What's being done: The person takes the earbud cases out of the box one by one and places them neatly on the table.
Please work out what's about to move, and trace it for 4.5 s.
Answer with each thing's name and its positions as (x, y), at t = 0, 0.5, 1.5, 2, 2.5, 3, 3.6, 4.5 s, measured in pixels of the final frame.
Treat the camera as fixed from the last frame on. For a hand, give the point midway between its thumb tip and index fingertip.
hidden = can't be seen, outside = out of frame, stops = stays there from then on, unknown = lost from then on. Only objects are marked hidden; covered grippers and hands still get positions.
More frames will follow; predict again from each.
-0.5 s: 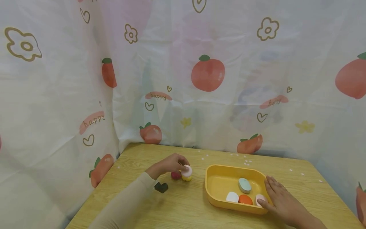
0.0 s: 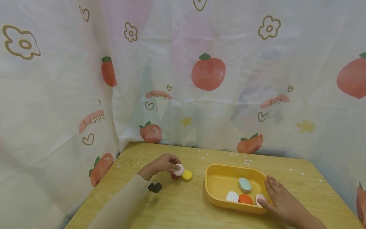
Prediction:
round pale pink earbud case: (178, 170) (171, 167) (165, 173) stops
left hand: (188, 166) (179, 163) (173, 168) (174, 170) (173, 169) (173, 164) (186, 161) (201, 160)

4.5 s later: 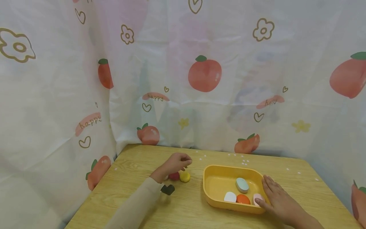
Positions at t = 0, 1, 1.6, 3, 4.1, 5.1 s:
oval white earbud case: (230, 198) (230, 198) (230, 198) (231, 198) (233, 197) (221, 183)
left hand: (199, 161) (220, 169) (228, 180) (238, 194) (243, 194) (232, 181)

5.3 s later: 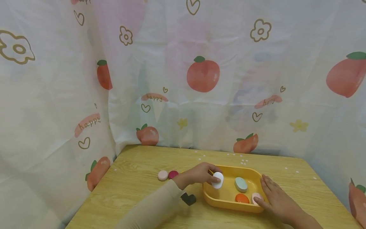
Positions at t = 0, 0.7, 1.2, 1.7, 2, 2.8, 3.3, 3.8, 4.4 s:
oval white earbud case: (217, 180) (206, 178) (197, 175) (188, 173) (181, 171) (168, 169) (161, 167) (155, 169) (153, 171)
left hand: (227, 177) (217, 175) (207, 171) (198, 169) (191, 167) (177, 164) (169, 162) (163, 164) (162, 166)

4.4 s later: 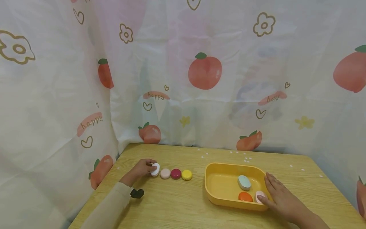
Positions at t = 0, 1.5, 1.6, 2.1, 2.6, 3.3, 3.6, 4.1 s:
left hand: (164, 165) (164, 166) (165, 166) (161, 160) (170, 153) (191, 154) (204, 156) (221, 159)

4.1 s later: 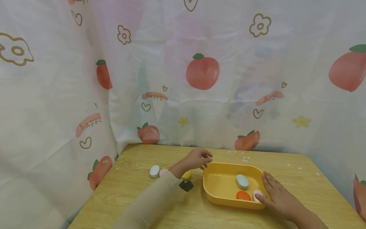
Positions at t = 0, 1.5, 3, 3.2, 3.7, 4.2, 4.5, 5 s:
oval light blue earbud case: (242, 182) (242, 182) (245, 186) (247, 187) (245, 182) (239, 176) (232, 175) (221, 173)
left hand: (219, 158) (249, 174) (251, 186) (254, 185) (254, 180) (247, 174) (241, 172) (230, 171)

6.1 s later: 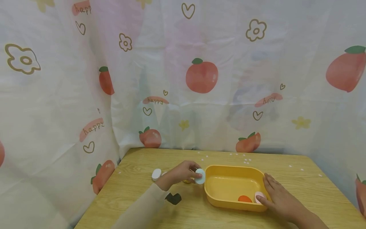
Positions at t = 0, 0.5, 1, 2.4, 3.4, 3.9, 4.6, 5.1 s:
oval light blue earbud case: (200, 176) (193, 181) (188, 187) (185, 194) (186, 195) (186, 195) (186, 195) hidden
left hand: (209, 173) (202, 178) (197, 184) (194, 190) (201, 173) (214, 170) (236, 173) (249, 178)

